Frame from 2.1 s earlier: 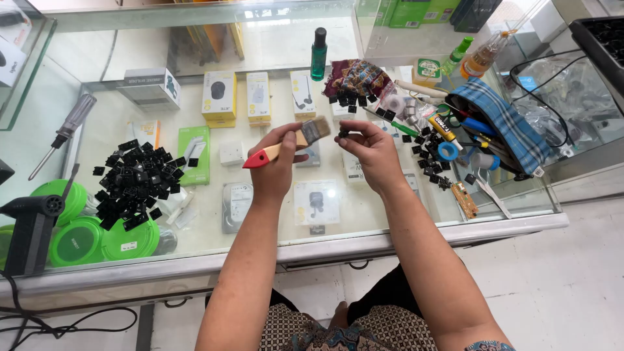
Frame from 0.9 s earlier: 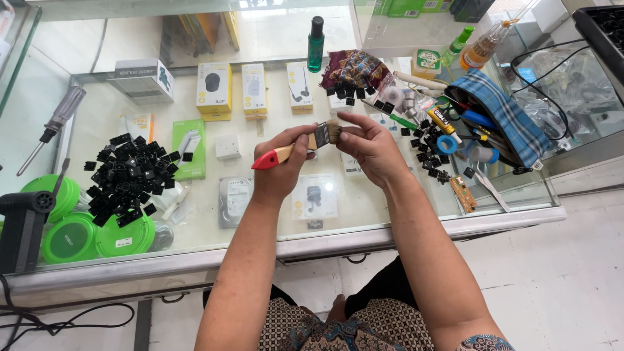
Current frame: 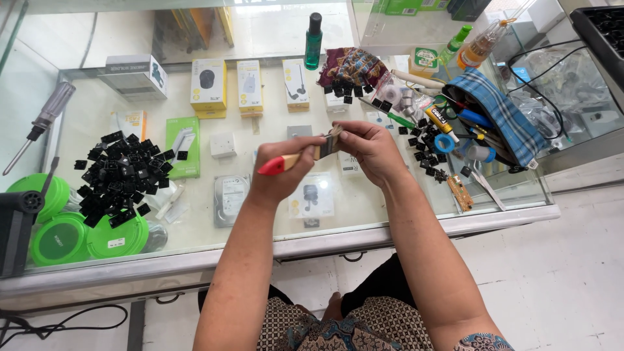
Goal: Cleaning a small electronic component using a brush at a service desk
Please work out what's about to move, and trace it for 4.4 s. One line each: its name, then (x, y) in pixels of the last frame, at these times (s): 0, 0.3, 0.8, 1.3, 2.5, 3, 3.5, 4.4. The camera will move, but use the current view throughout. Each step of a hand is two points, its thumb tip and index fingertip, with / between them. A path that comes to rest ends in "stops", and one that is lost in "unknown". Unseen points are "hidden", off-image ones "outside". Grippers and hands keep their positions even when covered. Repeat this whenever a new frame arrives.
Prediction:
wooden paintbrush with red handle tip: (302, 153) (302, 155) (304, 155) (301, 153) (299, 148) (300, 148) (303, 148) (318, 139)
small black keycap: (337, 128) (340, 124) (347, 125) (346, 127) (343, 127) (341, 134) (335, 135) (146, 220)
left hand: (310, 149)/(322, 142) (310, 148)/(323, 141) (314, 148)/(326, 138) (310, 145)/(323, 133) (312, 143)/(322, 130) (309, 141)/(317, 129) (314, 140)/(322, 129) (318, 131)/(321, 120)
right hand: (341, 135)/(338, 124) (344, 128)/(340, 121) (349, 121)/(342, 126) (349, 122)/(340, 127) (347, 132)/(343, 108) (340, 138)/(355, 98) (337, 141)/(366, 94) (160, 217)/(148, 218)

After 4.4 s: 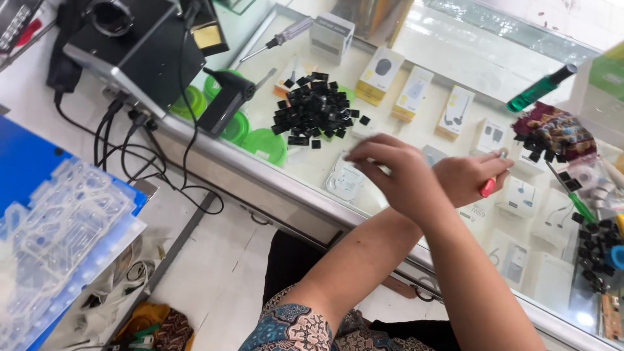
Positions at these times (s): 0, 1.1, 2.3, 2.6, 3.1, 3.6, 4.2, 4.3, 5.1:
wooden paintbrush with red handle tip: (493, 175) (475, 151) (465, 125) (482, 146) (485, 164) (486, 161) (488, 158) (481, 161) (498, 133)
small black keycap: hidden (592, 232) (502, 136) (504, 137) (504, 136) (508, 136) (506, 135) (508, 134) (526, 129)
left hand: (499, 168)/(510, 160) (492, 146)/(498, 139) (479, 126)/(488, 108) (492, 148)/(504, 130) (499, 156)/(516, 143) (501, 157)/(516, 144) (502, 155)/(514, 142) (497, 158)/(507, 147) (511, 132)/(523, 111)
right hand: (360, 162)/(351, 157) (590, 236)/(596, 228) (509, 142)/(512, 127) (509, 142)/(527, 122) (508, 139)/(528, 124) (513, 139)/(536, 124) (511, 138)/(530, 123) (514, 137)/(529, 122) (532, 132)/(533, 121)

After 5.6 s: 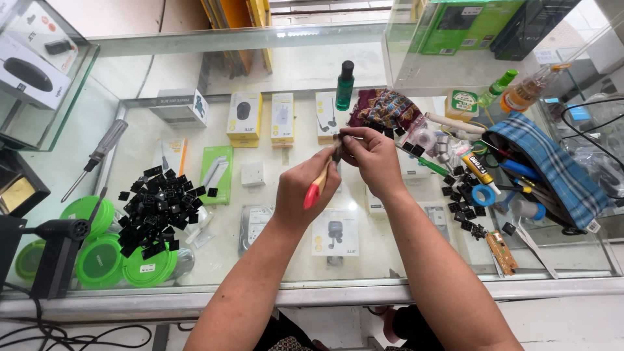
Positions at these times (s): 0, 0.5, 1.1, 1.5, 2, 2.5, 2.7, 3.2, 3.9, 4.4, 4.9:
small black keycap: (339, 137) (340, 136) (354, 130) (342, 137) (344, 132) (346, 134) (346, 130) (341, 140) (345, 134) stops
right hand: (346, 138)/(343, 130) (347, 139)/(343, 131) (360, 132)/(353, 118) (347, 140)/(347, 128) (347, 139)/(348, 126) (350, 136)/(351, 123) (353, 133)/(351, 116) (348, 138)/(347, 130) stops

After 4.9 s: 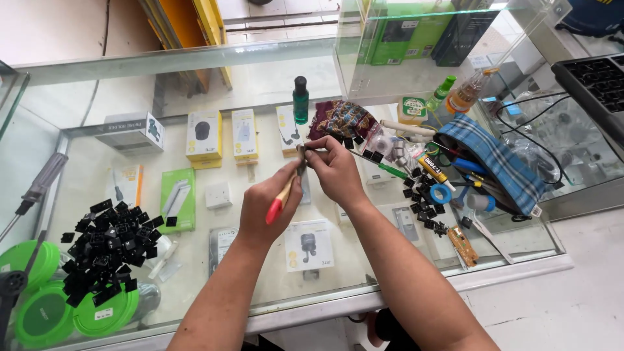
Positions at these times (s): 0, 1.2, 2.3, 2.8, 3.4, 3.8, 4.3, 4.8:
wooden paintbrush with red handle tip: (286, 187) (274, 185) (266, 185) (269, 188) (259, 200) (285, 188) (281, 182) (280, 185)
small black keycap: (303, 149) (305, 150) (303, 152) (302, 151) (307, 149) (292, 162) (289, 164) (288, 166)
left hand: (294, 178)/(299, 160) (283, 175)/(285, 158) (279, 174)/(286, 159) (281, 175)/(285, 161) (267, 180)/(283, 155) (299, 176)/(289, 154) (292, 175)/(288, 158) (291, 179)/(286, 159)
right hand: (307, 153)/(305, 145) (311, 149)/(309, 139) (307, 152)/(303, 142) (306, 154)/(303, 143) (311, 150)/(313, 139) (298, 159)/(301, 157) (294, 163)/(296, 160) (293, 165)/(295, 151)

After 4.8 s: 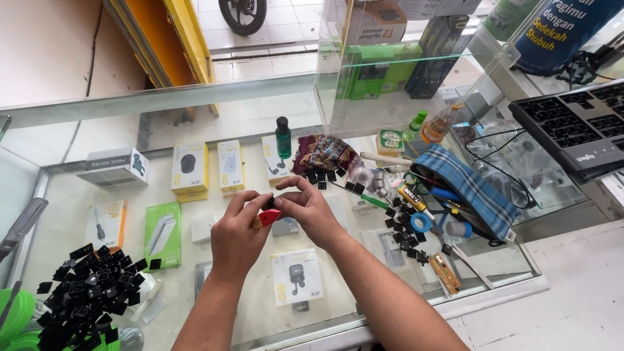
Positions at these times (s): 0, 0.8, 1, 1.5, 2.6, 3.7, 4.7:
wooden paintbrush with red handle tip: (264, 219) (267, 226) (264, 226) (230, 223) (220, 223) (213, 242) (203, 248)
small black keycap: (271, 200) (276, 201) (275, 203) (291, 188) (292, 181) (299, 187) (303, 175)
left hand: (274, 213)/(269, 194) (272, 206)/(269, 191) (268, 204)/(271, 191) (231, 210)/(245, 201) (243, 204)/(253, 173) (243, 221)/(257, 189) (245, 225)/(262, 192)
right hand: (275, 200)/(278, 185) (278, 203)/(282, 201) (276, 205)/(280, 204) (300, 190)/(295, 180) (300, 181)/(293, 173) (306, 185)/(297, 179) (311, 176)/(300, 167)

